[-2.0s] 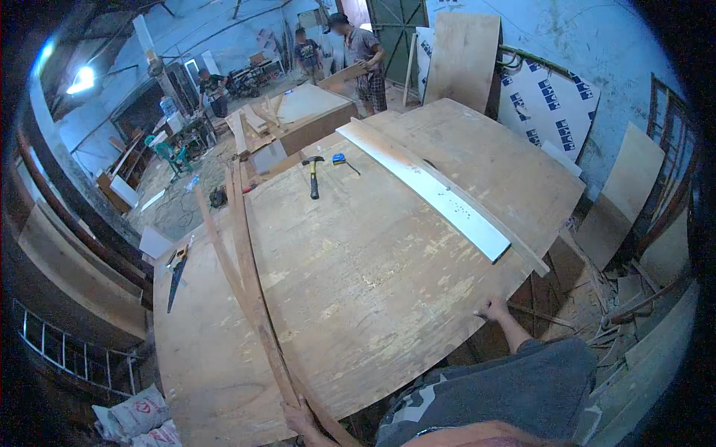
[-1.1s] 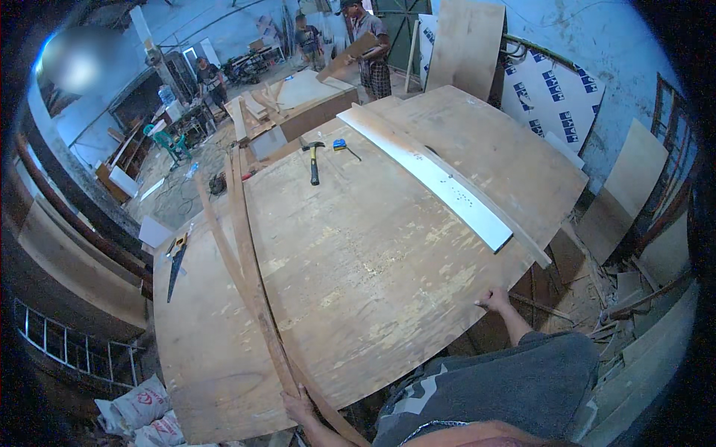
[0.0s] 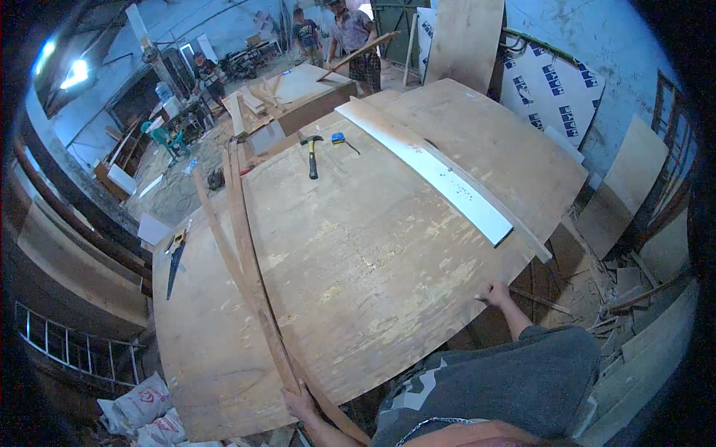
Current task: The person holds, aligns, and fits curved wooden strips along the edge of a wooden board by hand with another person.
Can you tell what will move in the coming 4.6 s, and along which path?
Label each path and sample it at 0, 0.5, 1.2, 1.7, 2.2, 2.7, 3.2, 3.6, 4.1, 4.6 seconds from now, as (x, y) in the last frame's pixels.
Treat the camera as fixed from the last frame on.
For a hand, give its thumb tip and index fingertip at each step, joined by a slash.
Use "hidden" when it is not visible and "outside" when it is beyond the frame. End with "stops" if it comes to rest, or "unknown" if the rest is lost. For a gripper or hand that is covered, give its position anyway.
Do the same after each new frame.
left hand: (303, 380)/(286, 386) (305, 380)/(289, 387) (301, 380)/(283, 388) (415, 307)/(400, 297) (447, 282)/(428, 280) (449, 282)/(429, 278) (444, 285)/(426, 283) unknown
right hand: (476, 296)/(488, 293) (476, 295)/(488, 293) (474, 295)/(486, 291) (471, 303)/(477, 299) (554, 348)/(554, 347) (546, 356)/(546, 355) (538, 340)/(538, 340) (534, 348)/(533, 351) (537, 344)/(537, 348) (543, 341)/(542, 346)

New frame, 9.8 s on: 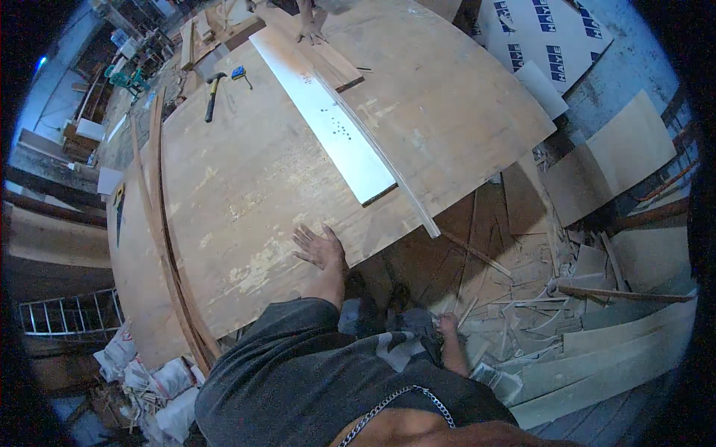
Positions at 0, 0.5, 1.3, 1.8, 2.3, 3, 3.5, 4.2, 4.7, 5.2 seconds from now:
right hand: (439, 310)/(440, 314) (438, 314)/(438, 314) (439, 313)/(440, 314) (447, 313)/(447, 313) (446, 316)/(446, 318) (440, 312)/(440, 315) (445, 312)/(444, 313) (444, 315)/(444, 315) (481, 311)/(481, 310) (413, 156)/(412, 147)

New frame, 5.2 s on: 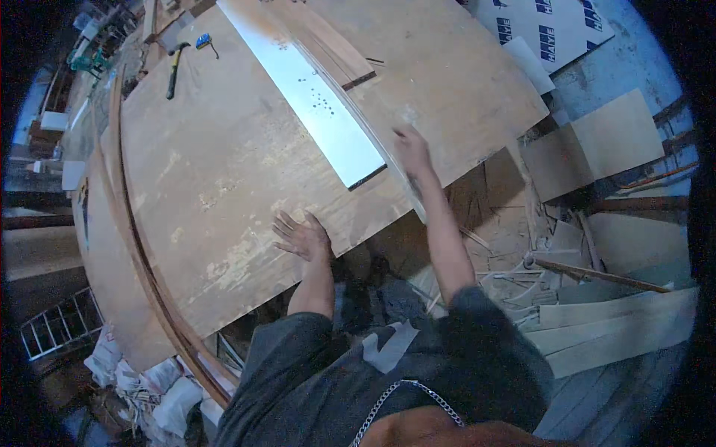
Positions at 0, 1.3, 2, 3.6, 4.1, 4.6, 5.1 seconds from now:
wide brown wooden plank: (313, 34) (313, 40) (345, 60) stops
right hand: (396, 135)/(395, 126) (341, 90)/(357, 84) (353, 110)/(365, 97) (370, 148)/(384, 125) (374, 154)/(386, 128) (383, 165)/(393, 139) (389, 176)/(398, 151)

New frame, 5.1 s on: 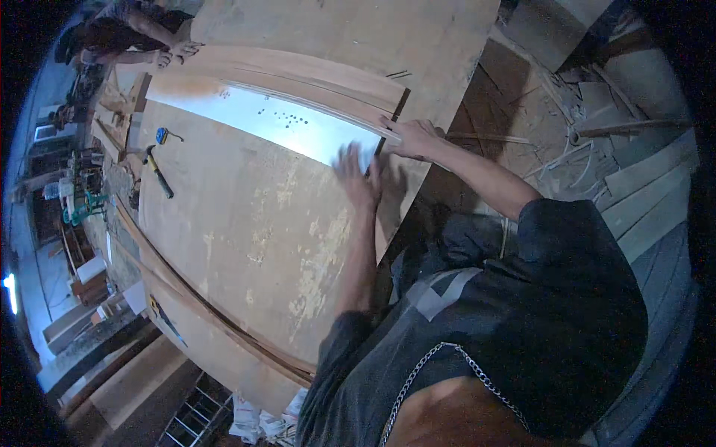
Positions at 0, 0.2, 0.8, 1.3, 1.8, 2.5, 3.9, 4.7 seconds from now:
wide brown wooden plank: (293, 73) (286, 74) (293, 77) (293, 77) (298, 79) (298, 76) (325, 85) (317, 84)
left hand: (374, 159)/(356, 146) (388, 129)/(378, 110) (404, 135)/(394, 109) (417, 138)/(405, 113) (418, 129)/(416, 119) (429, 132)/(426, 122) (451, 140)/(445, 131) (451, 146)/(448, 134)
right hand: (390, 145)/(384, 116) (393, 150)/(385, 125) (405, 154)/(399, 136) (414, 156)/(411, 142) (420, 163)/(431, 145) (429, 169)/(442, 154) (454, 174)/(459, 163) (445, 147)/(441, 141)

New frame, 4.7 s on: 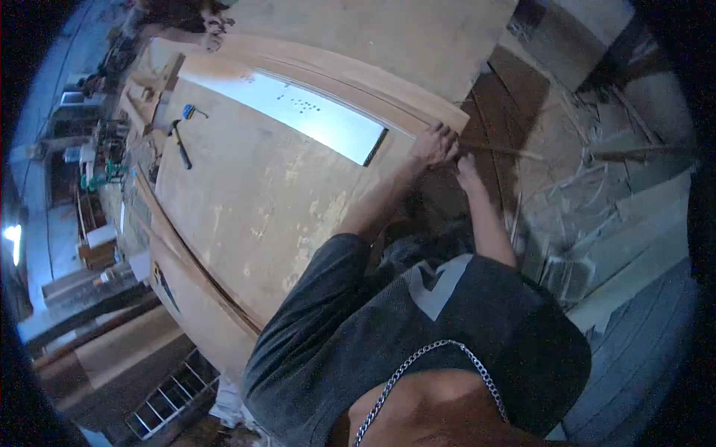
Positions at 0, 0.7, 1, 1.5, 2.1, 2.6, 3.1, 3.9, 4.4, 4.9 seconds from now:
wide brown wooden plank: (336, 74) (354, 80) (360, 87) (381, 90) (379, 91) (382, 89) (401, 86) (395, 101) (421, 97) (413, 105)
left hand: (456, 143)/(454, 132) (473, 157)/(470, 145) (476, 159)/(473, 148) (450, 159)/(445, 163) (446, 135)/(443, 137) (446, 137)/(437, 138) (449, 137)/(442, 138) (468, 149)/(461, 149) (483, 156)/(476, 153) (487, 163)/(480, 159)
right hand: (455, 148)/(452, 143) (467, 156)/(463, 149) (471, 162)/(466, 158) (480, 170)/(477, 168) (494, 181)/(491, 182) (501, 188)/(499, 188) (507, 194)/(506, 191) (523, 204)/(520, 204) (525, 211)/(525, 208) (532, 208)/(529, 206)

